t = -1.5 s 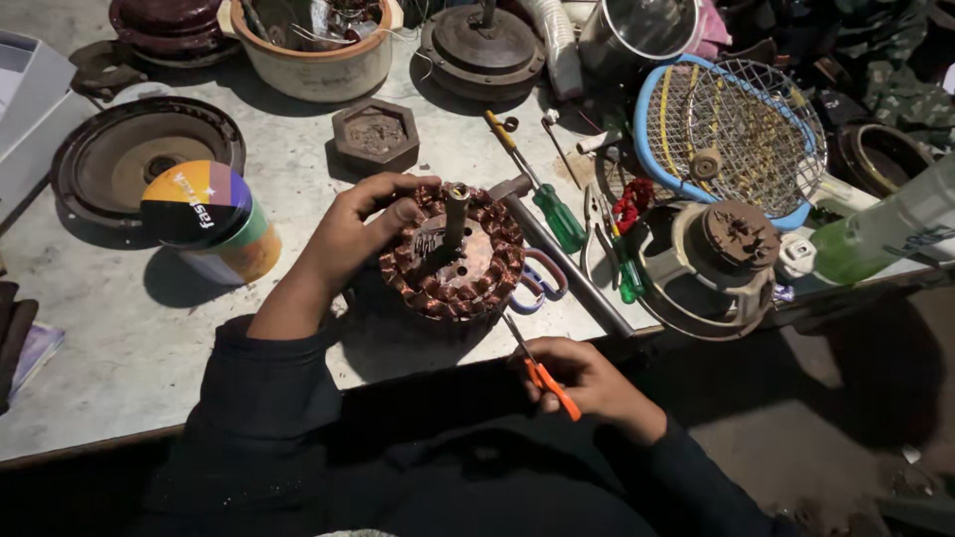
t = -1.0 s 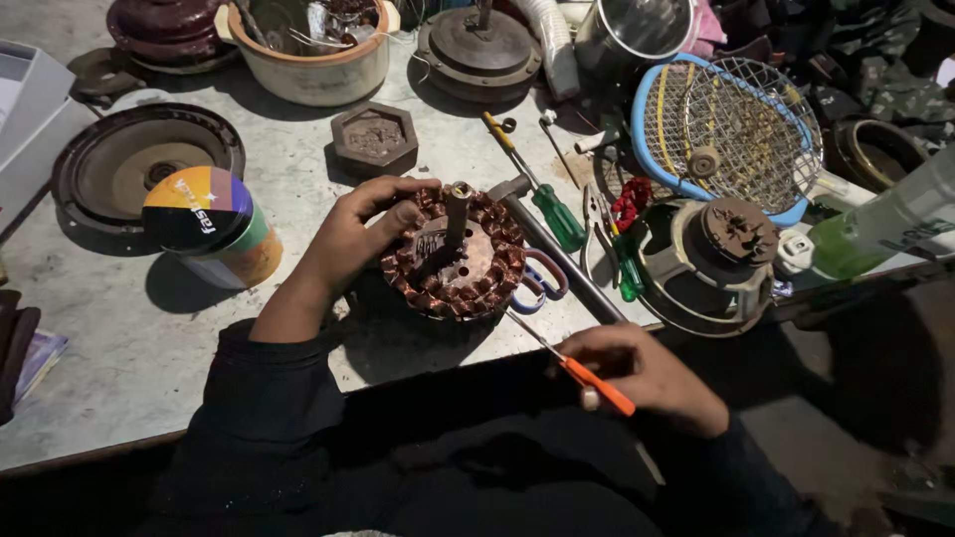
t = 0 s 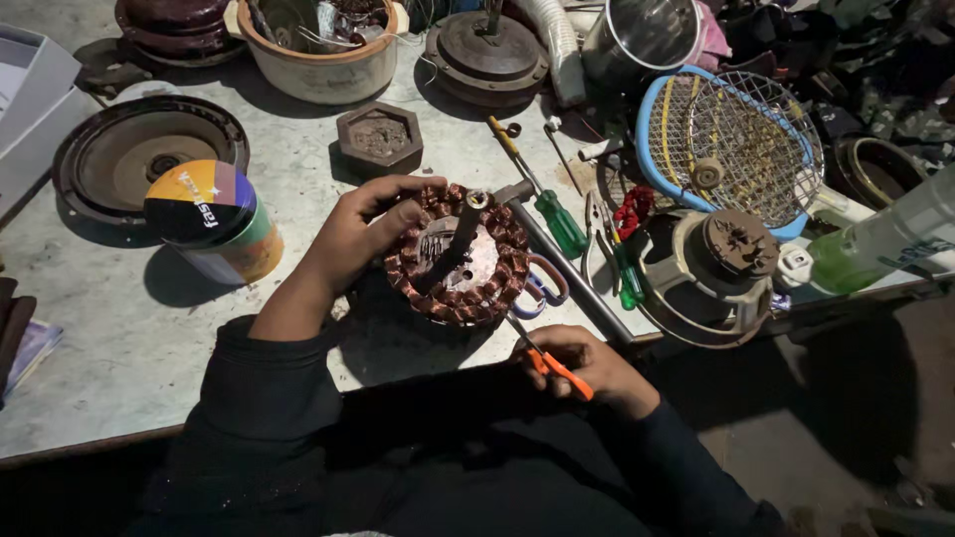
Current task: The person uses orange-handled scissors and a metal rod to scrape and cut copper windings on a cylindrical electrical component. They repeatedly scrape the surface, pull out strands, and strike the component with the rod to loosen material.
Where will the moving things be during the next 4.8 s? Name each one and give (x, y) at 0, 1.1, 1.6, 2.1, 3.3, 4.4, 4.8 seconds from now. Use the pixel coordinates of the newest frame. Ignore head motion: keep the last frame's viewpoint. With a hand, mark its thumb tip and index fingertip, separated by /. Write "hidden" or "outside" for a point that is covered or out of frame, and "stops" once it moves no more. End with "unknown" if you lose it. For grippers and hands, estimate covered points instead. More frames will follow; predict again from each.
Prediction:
orange-handled scissors: (543, 358) (541, 353) (543, 346) (516, 351) (505, 355) (511, 354) (529, 358)
copper-wound motor stator with shaft: (457, 258) (454, 258) (447, 255) (420, 255) (419, 254) (424, 254) (435, 256)
left hand: (418, 210)/(438, 191) (407, 216)/(431, 189) (402, 213)/(422, 189) (384, 202)/(388, 183) (383, 207)/(390, 186) (393, 208)/(397, 185) (402, 205)/(412, 184)
right hand: (551, 396)/(521, 354) (547, 396)/(544, 350) (560, 378)/(534, 362) (540, 381)/(500, 370) (521, 391)/(492, 364) (539, 385)/(493, 363) (543, 374)/(509, 346)

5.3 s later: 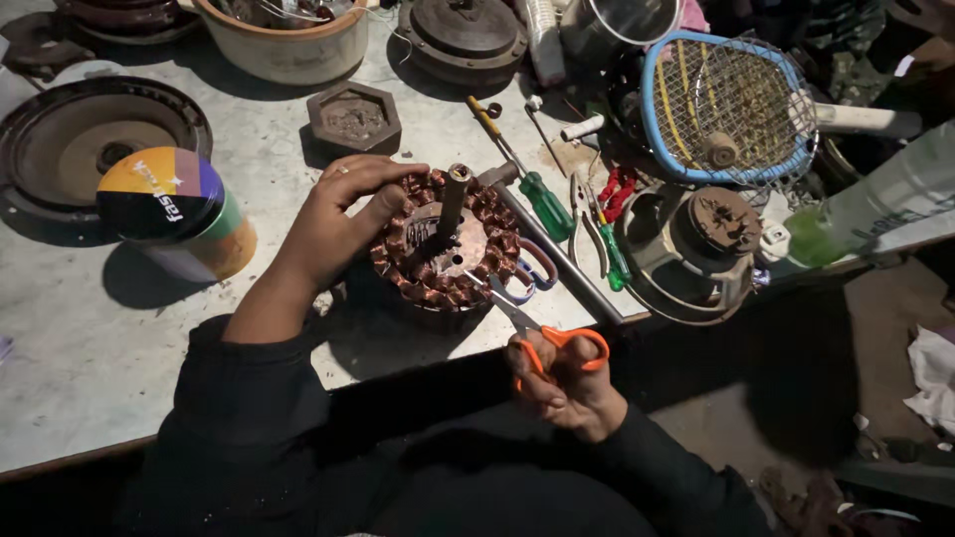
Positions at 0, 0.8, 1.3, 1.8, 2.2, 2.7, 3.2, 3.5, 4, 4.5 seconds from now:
orange-handled scissors: (540, 336) (539, 337) (533, 335) (525, 339) (528, 337) (518, 332) (528, 331) (527, 329) (526, 330) (524, 341)
right hand: (588, 338)/(523, 362) (544, 376)/(528, 344) (542, 378)/(529, 356) (525, 377)/(519, 358) (541, 376)/(516, 354) (552, 370)/(500, 352) (555, 369)/(518, 352) (538, 371)/(526, 359) (535, 375)/(526, 352) (526, 392)/(514, 356)

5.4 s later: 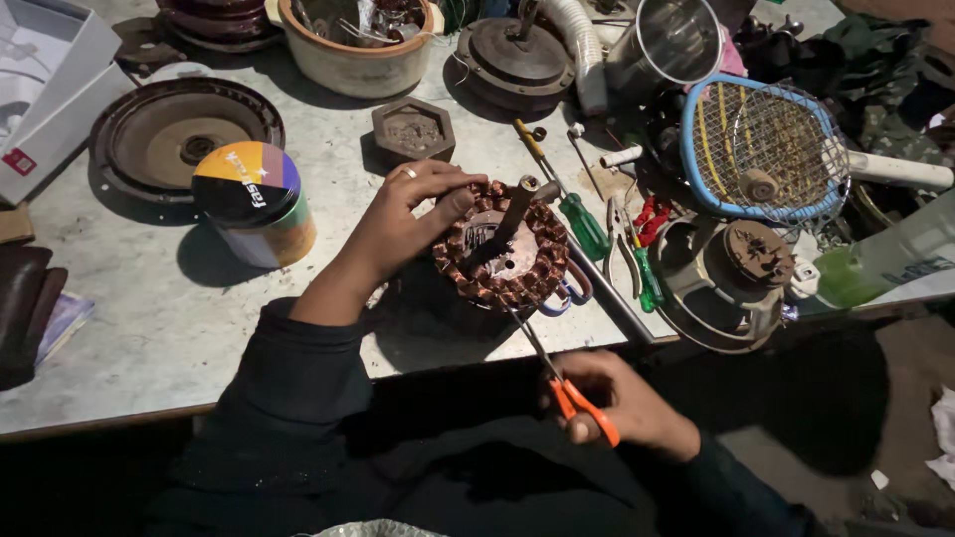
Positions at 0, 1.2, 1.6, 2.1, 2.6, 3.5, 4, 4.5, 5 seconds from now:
orange-handled scissors: (563, 385) (553, 359) (551, 358) (550, 363) (554, 363) (548, 360) (630, 407) (614, 391) (537, 401)
copper-wound motor stator with shaft: (500, 248) (498, 250) (500, 249) (500, 250) (502, 250) (501, 253) (508, 246) (530, 265) (530, 265)
left hand: (471, 203)/(476, 182) (469, 204)/(476, 185) (470, 204)/(478, 187) (470, 207)/(477, 185) (468, 209)/(477, 185) (467, 207)/(479, 186) (469, 201)/(480, 176) (509, 430)/(498, 390) (538, 451)/(532, 422)
right hand: (576, 436)/(549, 405) (562, 394)/(550, 391) (547, 402)/(558, 394) (545, 402)/(570, 397) (563, 399)/(555, 398) (540, 395)/(561, 397) (635, 469)/(604, 401) (589, 429)/(579, 369) (537, 438)/(519, 377)

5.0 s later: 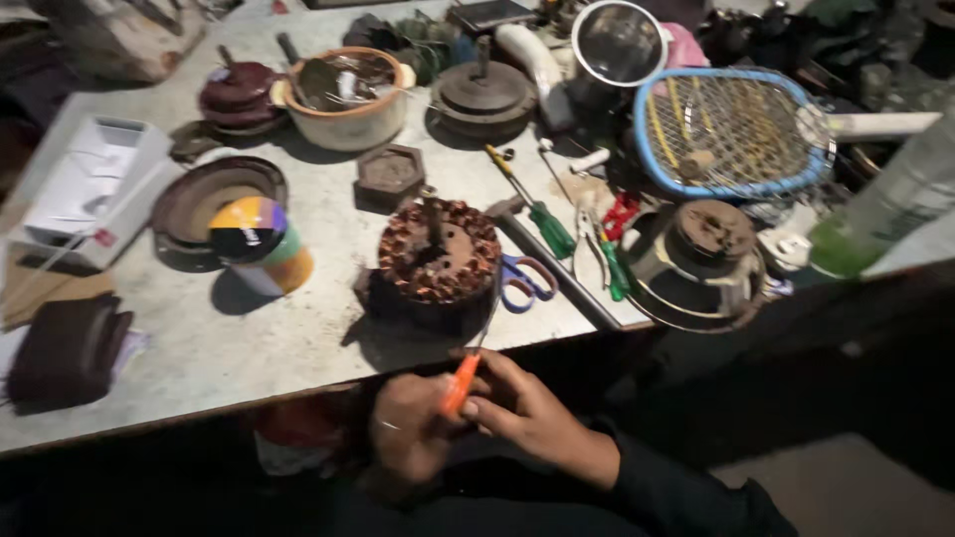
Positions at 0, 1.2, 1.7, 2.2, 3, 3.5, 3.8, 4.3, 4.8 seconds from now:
orange-handled scissors: (467, 373) (444, 369) (440, 371) (458, 378) (479, 386) (463, 394) (450, 390) (478, 395) (356, 363)
left hand: (465, 415)/(455, 388) (423, 390)/(411, 378) (431, 402)/(426, 383) (448, 360)/(446, 354) (447, 362)/(441, 358) (447, 359)/(439, 356) (448, 355)/(439, 353) (453, 383)/(487, 376) (315, 414)/(363, 386)
right hand: (471, 407)/(460, 356) (463, 447)/(474, 343) (454, 457)/(467, 352) (488, 428)/(466, 368) (512, 389)/(498, 375) (494, 414)/(489, 387) (496, 416)/(493, 396) (506, 409)/(510, 384) (509, 406)/(506, 373)

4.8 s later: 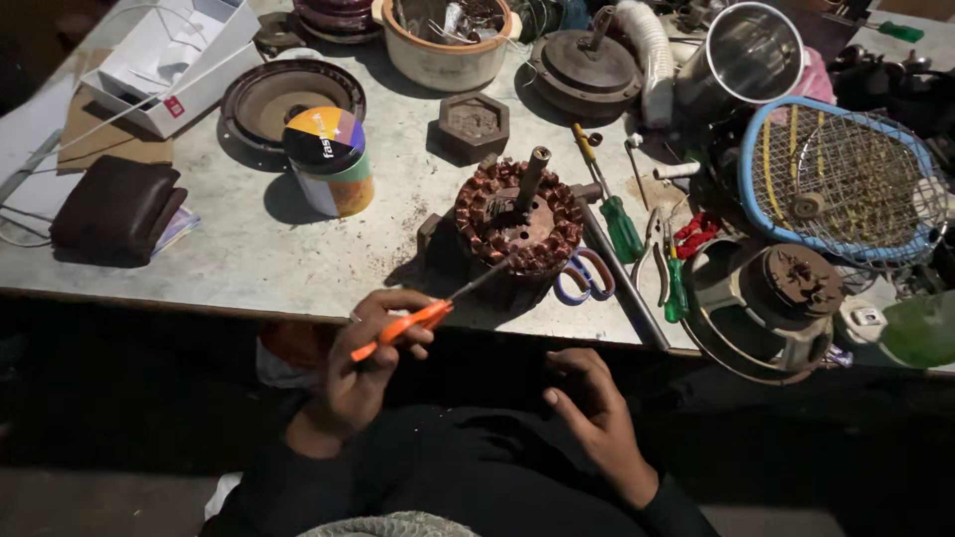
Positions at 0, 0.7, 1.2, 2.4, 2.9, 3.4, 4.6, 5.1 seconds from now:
orange-handled scissors: (433, 312) (422, 297) (410, 301) (430, 299) (447, 303) (444, 303) (445, 285) (439, 286)
left hand: (388, 351)/(429, 336) (393, 312)/(413, 306) (381, 311)/(391, 297) (419, 327)/(416, 305) (452, 351)/(437, 328) (442, 326)/(430, 316) (414, 307)/(401, 275) (425, 298)/(405, 260)
right hand: (548, 394)/(553, 361) (544, 395)/(548, 368) (548, 395)/(552, 372) (552, 394)/(555, 371) (551, 394)/(555, 370) (569, 367)/(577, 339) (494, 282)/(510, 255) (487, 282)/(503, 256)

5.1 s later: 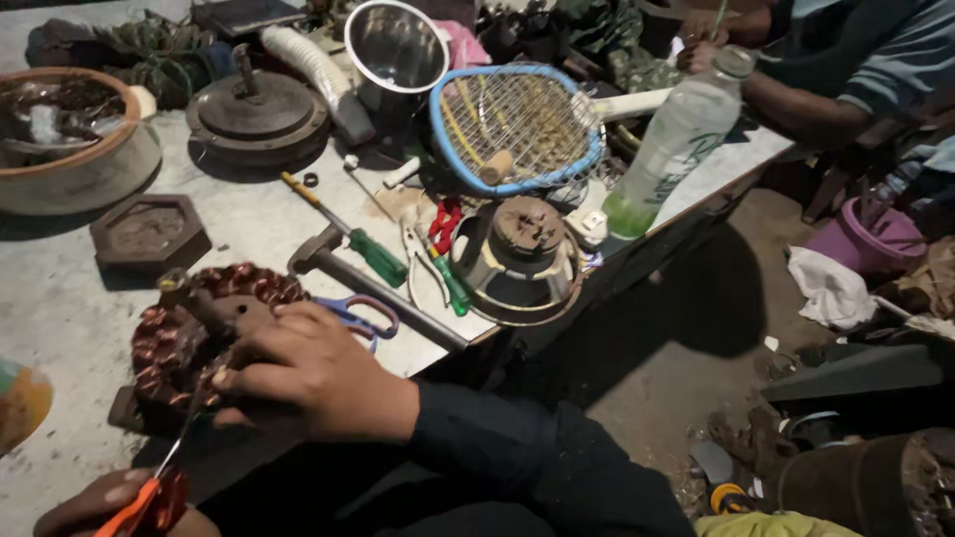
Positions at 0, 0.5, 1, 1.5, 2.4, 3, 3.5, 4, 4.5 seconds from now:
orange-handled scissors: (154, 485) (147, 482) (147, 477) (152, 493) (179, 503) (181, 513) (211, 506) (242, 485) (172, 516)
copper-wound motor stator with shaft: (219, 340) (220, 341) (216, 342) (225, 345) (218, 341) (204, 361) (211, 358) (210, 355) (207, 341)
left hand: (141, 512)/(73, 498) (176, 452)/(116, 428) (195, 466)/(153, 459) (146, 524)/(108, 512) outside/(122, 520) outside/(162, 514) outside/(190, 505) outside/(260, 486) outside/(168, 522)
right hand: (230, 425)/(228, 389) (227, 423)/(227, 388) (222, 425)/(218, 386) (229, 428)/(236, 390) (230, 425)/(230, 386) (235, 428)/(222, 392) (241, 425)/(232, 390) (252, 422)/(220, 386) (230, 426)/(208, 390)

